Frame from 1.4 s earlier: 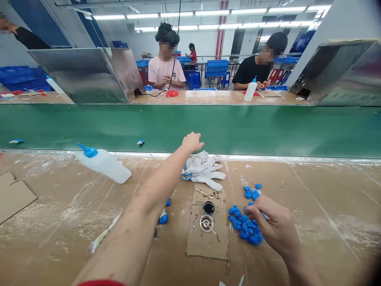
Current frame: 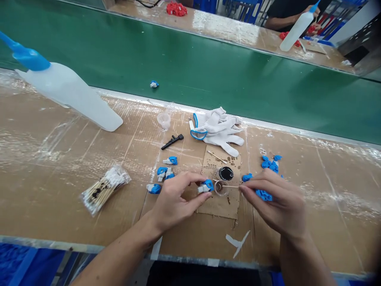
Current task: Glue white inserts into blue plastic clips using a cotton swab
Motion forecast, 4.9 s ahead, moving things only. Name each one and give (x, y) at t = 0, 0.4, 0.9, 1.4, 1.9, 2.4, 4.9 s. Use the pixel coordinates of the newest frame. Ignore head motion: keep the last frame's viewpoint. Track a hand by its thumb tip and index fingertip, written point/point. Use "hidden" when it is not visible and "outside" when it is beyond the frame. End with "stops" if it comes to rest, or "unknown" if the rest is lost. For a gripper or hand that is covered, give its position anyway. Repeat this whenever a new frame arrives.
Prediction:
wooden cotton swab: (231, 187) (231, 193) (227, 193) (223, 191) (230, 192) stops
blue clip with white insert: (206, 187) (210, 193) (211, 193) (207, 192) (205, 190) (235, 214) hidden
blue plastic clip half: hidden hidden hidden hidden (268, 162) (276, 228) hidden
left hand: (208, 192)/(208, 181) (213, 198)/(214, 188) (214, 199)/(214, 189) (209, 197)/(210, 188) (204, 194)/(206, 187) (237, 222)/(239, 207) (202, 180)/(203, 162)
right hand: (240, 185)/(242, 191) (245, 190)/(247, 198) (236, 193)/(237, 200) (231, 197)/(227, 193) (269, 161)/(264, 159) (275, 231)/(286, 241) (280, 227)/(277, 208)

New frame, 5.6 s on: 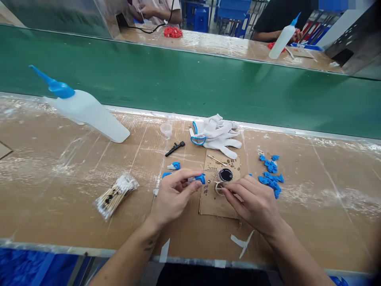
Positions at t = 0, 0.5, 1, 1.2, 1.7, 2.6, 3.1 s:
wooden cotton swab: (222, 188) (222, 188) (228, 190) (223, 190) (235, 191) (238, 212) (238, 212)
blue clip with white insert: (199, 180) (200, 183) (209, 192) (209, 193) (208, 192) (202, 180) (236, 220)
left hand: (204, 183)/(203, 175) (207, 188)/(204, 178) (214, 195)/(213, 188) (215, 197)/(213, 189) (213, 195)/(209, 187) (212, 187)/(202, 174) (253, 246)/(241, 209)
right hand: (225, 186)/(224, 192) (227, 186)/(227, 193) (239, 187)/(241, 196) (234, 187)/(237, 196) (246, 188)/(249, 196) unknown

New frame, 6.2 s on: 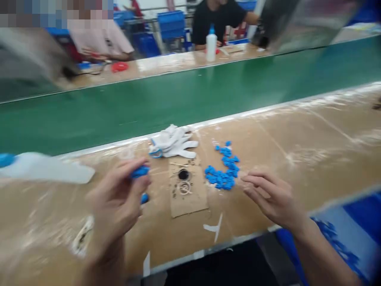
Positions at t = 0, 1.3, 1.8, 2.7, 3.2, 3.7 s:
wooden cotton swab: (188, 191) (180, 185) (174, 183) (184, 189) stops
blue clip with white insert: (140, 172) (158, 185) (167, 189) (164, 189) (163, 189) (160, 190)
blue plastic clip half: hidden hidden hidden hidden (220, 149) (204, 164)
left hand: (148, 169)/(140, 155) (162, 187)/(158, 183) (172, 193)/(165, 191) (169, 191)/(163, 189) (165, 191)/(164, 183) (164, 194)/(162, 184)
right hand: (245, 186)/(241, 180) (183, 181)/(186, 187) (180, 178)/(179, 184) (189, 186)/(186, 190) (222, 148)/(219, 146) (208, 163)/(202, 160)

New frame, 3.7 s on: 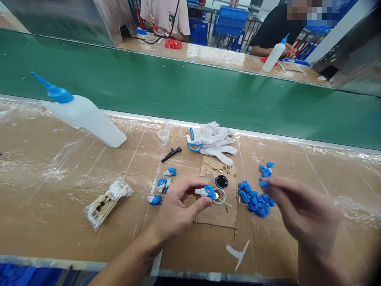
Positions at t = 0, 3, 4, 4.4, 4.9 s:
wooden cotton swab: (224, 202) (224, 202) (230, 194) (224, 195) (227, 196)
blue clip with white insert: (170, 172) (206, 168) (208, 193) (210, 196) (209, 197)
left hand: (212, 199)/(211, 187) (204, 169)/(204, 163) (208, 197)/(209, 187) (211, 201)/(212, 192) (210, 202)/(212, 193)

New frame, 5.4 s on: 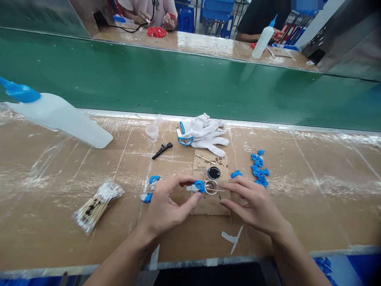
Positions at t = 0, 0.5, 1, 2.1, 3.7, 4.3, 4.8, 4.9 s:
wooden cotton swab: (217, 190) (217, 190) (217, 190) (217, 190) (217, 190) (213, 188) (208, 188) (207, 188)
blue clip with white insert: (197, 187) (196, 189) (203, 196) (215, 224) hidden hidden hidden hidden
blue clip with white insert: (154, 181) (154, 181) (154, 181) (154, 181) (157, 168) (183, 171) stops
blue plastic clip half: hidden (233, 179) (237, 207) (219, 227) hidden hidden hidden hidden
left hand: (196, 192)/(198, 184) (195, 194)/(199, 184) (204, 203)/(208, 191) (219, 240)/(220, 229) (167, 173)/(162, 164) (190, 176)/(189, 161) (188, 175)/(184, 165) (188, 176)/(187, 167)
right hand: (227, 193)/(224, 187) (240, 176)/(235, 178) (233, 211)/(239, 212) (220, 235)/(213, 208) unknown

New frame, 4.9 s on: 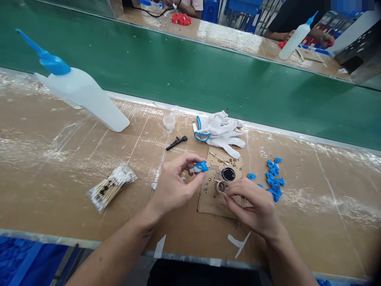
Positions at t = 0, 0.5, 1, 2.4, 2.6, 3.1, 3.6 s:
wooden cotton swab: (223, 189) (225, 185) (242, 185) (230, 195) (230, 195) (230, 195) hidden
blue clip with white insert: (200, 167) (206, 170) (216, 181) (218, 183) (220, 185) (221, 187) (230, 205)
blue plastic clip half: hidden hidden hidden hidden hidden (277, 180) (238, 211)
left hand: (204, 173)/(205, 163) (206, 176)/(210, 164) (214, 186)/(219, 178) (214, 188)/(218, 179) (215, 190)/(218, 182) (219, 193)/(221, 182) (233, 219)/(237, 199)
right hand: (230, 192)/(227, 198) (231, 188)/(228, 194) (258, 188)/(269, 193) (263, 201)/(262, 192) (283, 186)/(276, 180) (272, 183)/(268, 182) (244, 214)/(240, 224)

